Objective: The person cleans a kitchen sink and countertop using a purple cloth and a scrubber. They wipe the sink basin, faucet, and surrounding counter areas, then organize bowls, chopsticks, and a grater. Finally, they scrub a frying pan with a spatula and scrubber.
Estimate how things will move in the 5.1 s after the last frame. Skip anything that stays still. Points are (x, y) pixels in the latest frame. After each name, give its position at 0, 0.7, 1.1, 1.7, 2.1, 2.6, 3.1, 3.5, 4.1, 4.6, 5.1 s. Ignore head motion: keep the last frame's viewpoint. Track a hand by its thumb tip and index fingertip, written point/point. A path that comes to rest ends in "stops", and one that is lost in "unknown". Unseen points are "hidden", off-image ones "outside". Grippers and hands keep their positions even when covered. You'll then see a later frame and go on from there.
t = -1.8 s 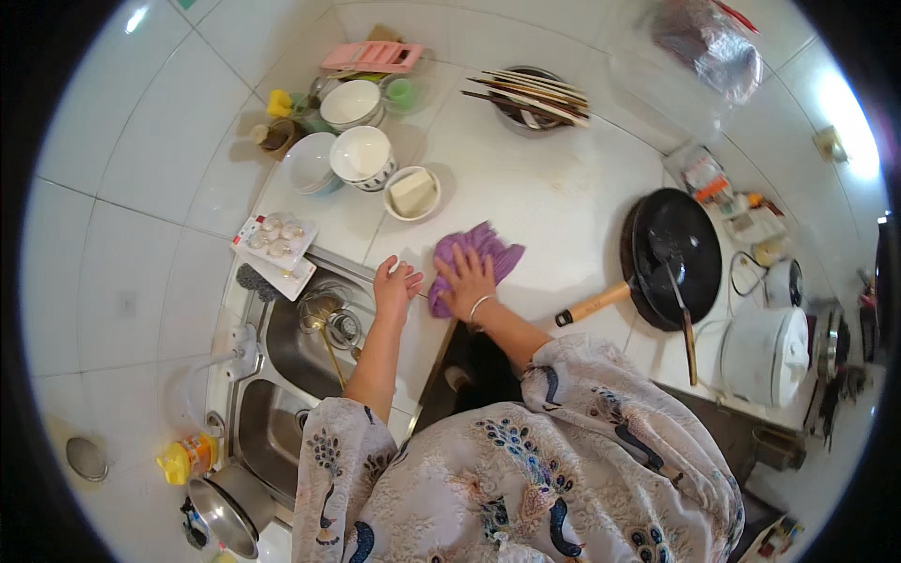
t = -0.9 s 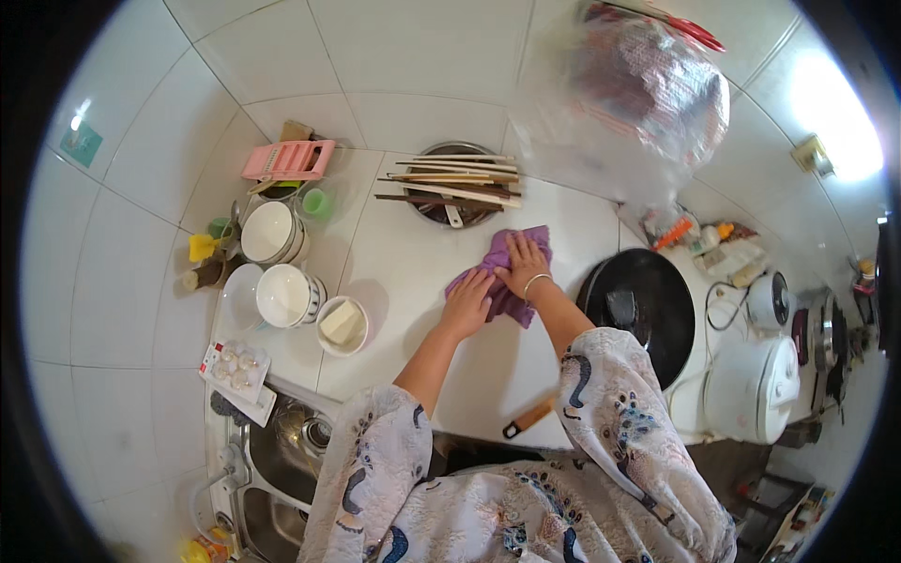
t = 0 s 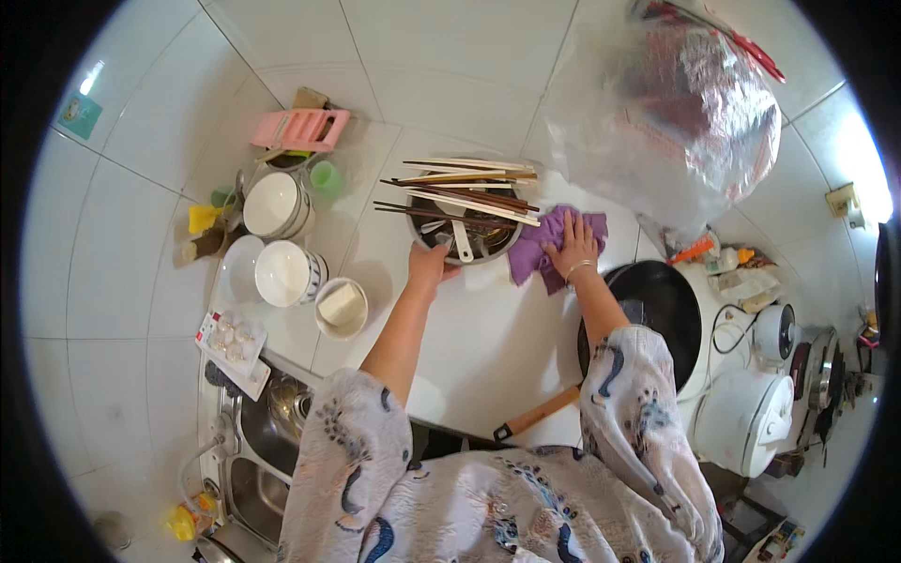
steel bowl with spoons: (465, 214) (439, 361) stops
bundle of chopsticks: (462, 194) (438, 330) (439, 335) (438, 331) (438, 331) (442, 327) (440, 325) (438, 334) (438, 334) (428, 317) (441, 334)
left hand: (442, 248)/(442, 242) (415, 394)/(408, 374) (412, 396)/(403, 384) (398, 394)/(385, 379) (396, 385)/(380, 369) (417, 369)/(419, 361) (403, 346)/(412, 349) (384, 345)/(396, 350) (419, 338)/(415, 338) (415, 313)/(427, 316) (426, 322)/(428, 325)
right hand: (545, 245)/(568, 212) (494, 227)/(487, 212) (490, 229)/(485, 220) (473, 232)/(473, 227) (468, 303)/(470, 297) (464, 322)/(468, 312) (456, 316)/(452, 311) (463, 311)/(459, 304) (434, 328)/(440, 320) (426, 304)/(425, 304) (434, 325)/(425, 326)

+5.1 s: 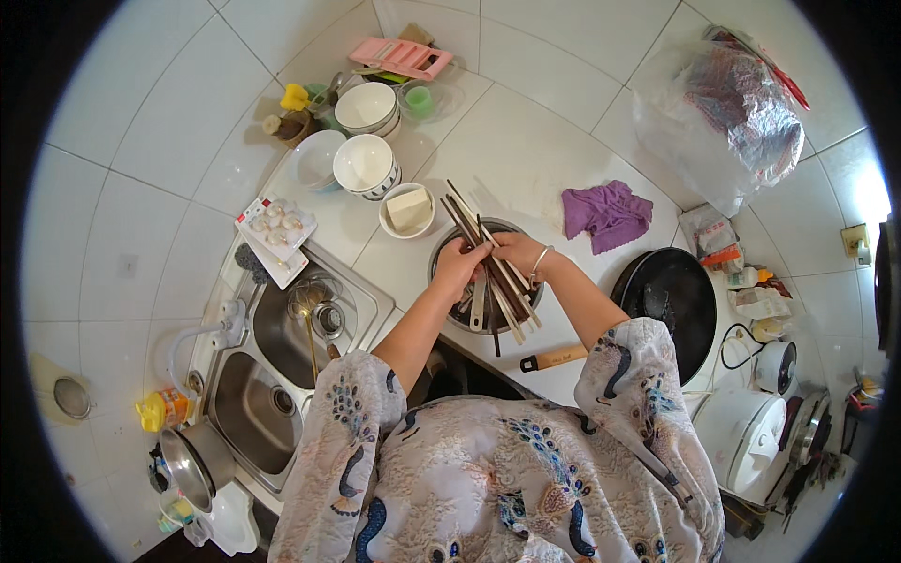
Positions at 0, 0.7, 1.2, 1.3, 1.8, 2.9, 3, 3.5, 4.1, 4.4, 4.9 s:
bundle of chopsticks: (490, 263) (500, 236) (513, 238) (513, 244) (534, 236) (542, 226) (535, 228) (513, 244) (488, 268) (486, 267) (494, 270)
left hand: (484, 243)/(484, 247) (486, 217)/(487, 227) (479, 250)/(488, 223) (473, 253)/(482, 223) (454, 262)/(457, 246) (448, 245)/(507, 257) (440, 251)/(497, 259) (404, 238)/(431, 237) (458, 263)/(468, 262) (476, 262)/(480, 258) (494, 266)/(495, 264)
right hand: (488, 250)/(478, 252) (491, 252)/(487, 248) (496, 258)/(497, 241) (495, 259)/(497, 243) (511, 233)/(512, 231) (529, 215)/(527, 214) (515, 223)/(516, 221) (498, 252)/(500, 256) (482, 278)/(479, 279) (489, 265)/(497, 261) (499, 258)/(501, 267)

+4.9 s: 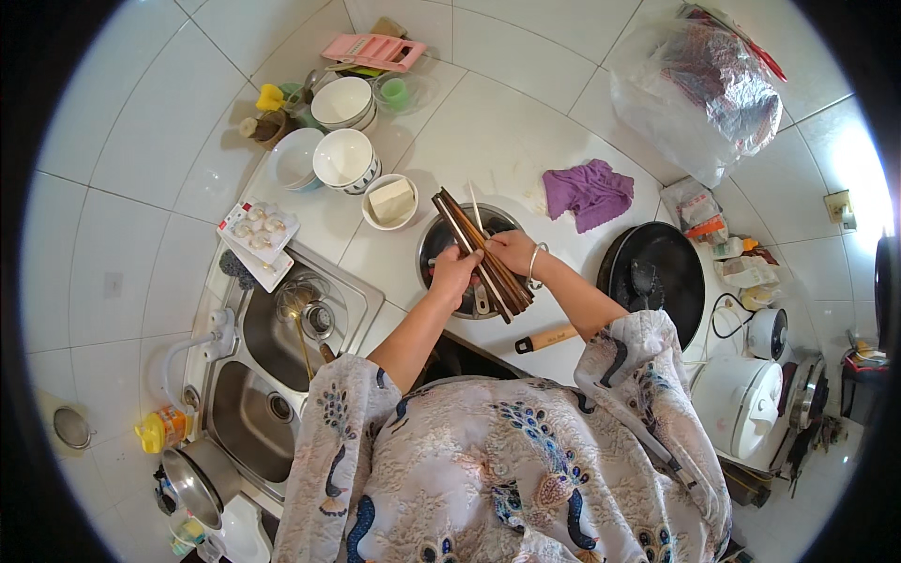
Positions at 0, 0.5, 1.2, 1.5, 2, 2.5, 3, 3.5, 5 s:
purple cloth: (588, 193) (588, 193) (588, 193) (588, 193) (588, 193) (541, 182) (519, 180) (459, 125) (499, 160)
left hand: (481, 251)/(482, 249) (475, 255)/(475, 256) (471, 261)/(467, 257) (465, 262)/(463, 259) (436, 266)/(425, 256) (487, 214)/(488, 198) (504, 202)/(489, 175) (450, 128)/(435, 117) (472, 177)/(475, 159)
right hand: (485, 243)/(488, 252) (489, 246)/(488, 256) (495, 245)/(492, 241) (492, 248)/(488, 244) (556, 199)/(561, 187) (532, 190)/(540, 162) (535, 213)/(529, 190) (464, 135)/(459, 120) (514, 194)/(510, 172)

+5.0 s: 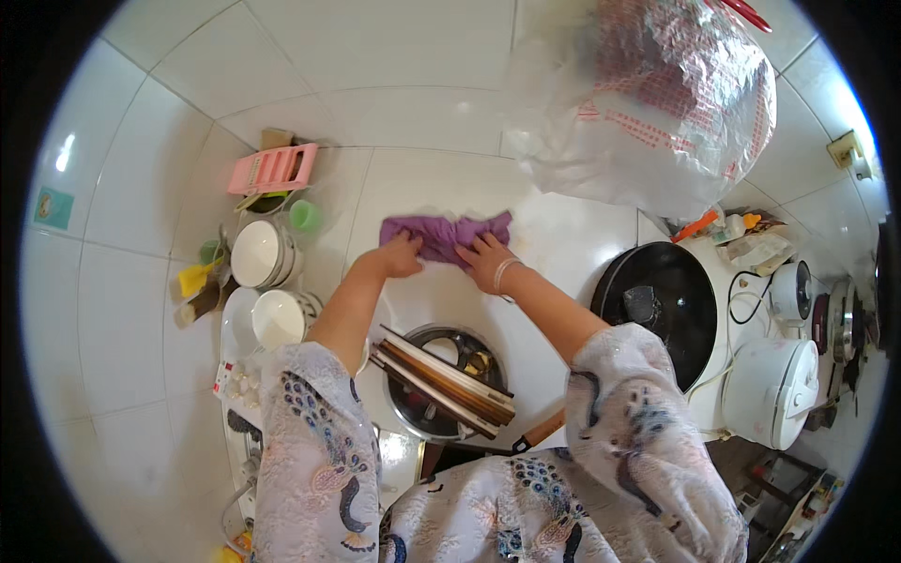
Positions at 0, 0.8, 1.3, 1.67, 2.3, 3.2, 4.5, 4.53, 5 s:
purple cloth: (445, 236) (413, 179) (466, 263) (464, 271) (413, 224) (411, 202) stops
clear cup with green bottom: (304, 215) (304, 215) (304, 215) (304, 215) (304, 215) (323, 226) (340, 279) stops
left hand: (423, 269)/(421, 242) (402, 210)/(391, 187) (432, 281)/(432, 278) (435, 288)/(431, 277) (395, 248)/(383, 222) (344, 260)/(337, 257) (305, 195)/(317, 194) (301, 196)/(314, 194) (292, 188)/(297, 182)
right hand: (472, 272)/(461, 246) (437, 192)/(433, 173) (505, 301)/(492, 283) (499, 292)/(486, 272) (425, 232)/(421, 204) (409, 208)/(415, 176) (418, 210)/(417, 180) (418, 211)/(417, 181) (415, 218)/(415, 182)

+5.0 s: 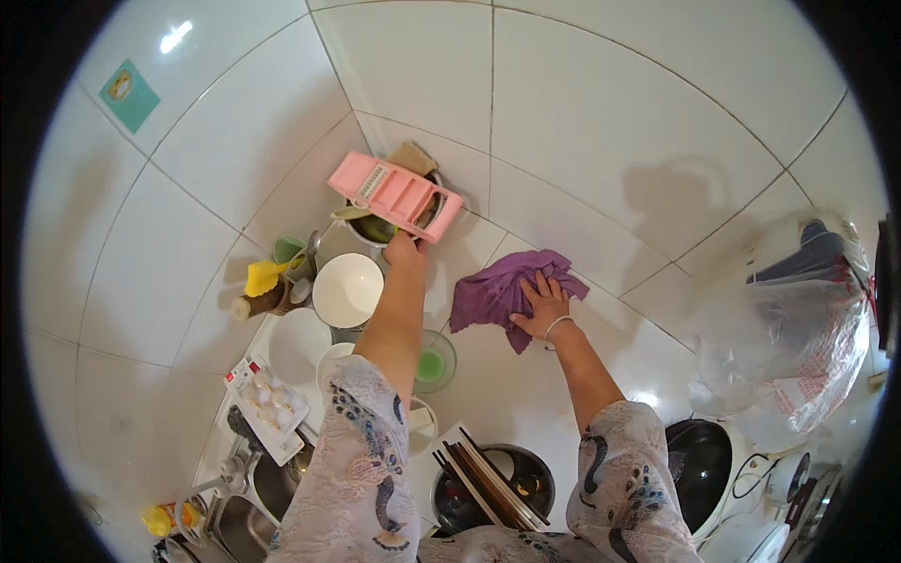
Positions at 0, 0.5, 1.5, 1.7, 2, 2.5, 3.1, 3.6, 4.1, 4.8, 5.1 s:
purple cloth: (514, 291) (516, 290) (467, 258) (467, 269) (444, 249) (373, 230) (418, 206) hidden hidden (562, 294) (530, 269)
metal bowl with pink grater: (394, 198) (353, 163) (228, 253) (209, 308) (216, 305) (230, 308) (228, 307) (268, 270) (396, 189) (395, 205) (392, 205)
left hand: (401, 225)/(406, 221) (343, 197)/(357, 194) (203, 309)/(224, 298) (192, 355)/(212, 341) (199, 362)/(216, 347) (214, 367)/(228, 358) (212, 368)/(229, 357) (260, 316)/(271, 310) (415, 219)/(418, 215) (401, 224)/(406, 221) (411, 226)/(416, 227)
right hand: (515, 319)/(526, 281) (510, 308)/(525, 267) (465, 286)/(469, 252) (473, 288)/(476, 251) (426, 277)/(427, 251) (378, 267)/(359, 253) (410, 222)/(416, 199) unknown

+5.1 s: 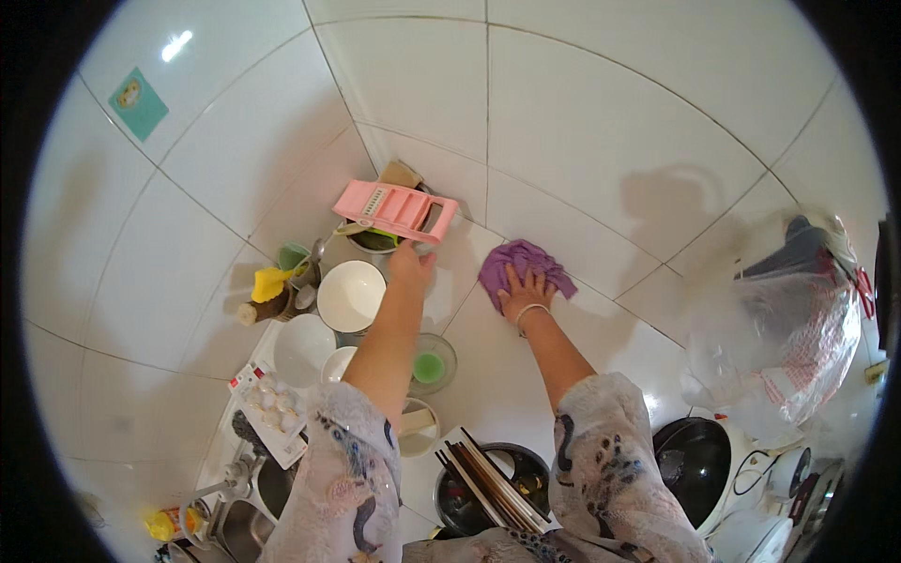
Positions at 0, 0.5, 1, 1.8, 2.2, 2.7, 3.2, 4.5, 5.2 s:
purple cloth: (524, 274) (581, 343) (590, 435) (591, 459) (582, 458) (582, 460) (564, 436) (553, 446) (645, 378)
steel bowl with spoons: (493, 490) (493, 490) (493, 490) (512, 457) (534, 350) (541, 304) stops
bundle of chopsticks: (493, 484) (493, 484) (493, 484) (513, 454) (531, 348) (542, 303) stops
left hand: (407, 236)/(412, 237) (377, 301)/(387, 297) (405, 487)/(402, 465) (475, 478)/(474, 458) (506, 381)/(499, 370) (521, 335)/(518, 325) (491, 422)/(481, 405) (531, 475)/(544, 449) (633, 382)/(646, 364)
right hand: (500, 293)/(511, 266) (560, 365)/(574, 336) (579, 468)/(580, 440) (598, 463)/(599, 446) (598, 459)/(602, 440) (581, 467)/(593, 440) (543, 440)/(559, 406) unknown

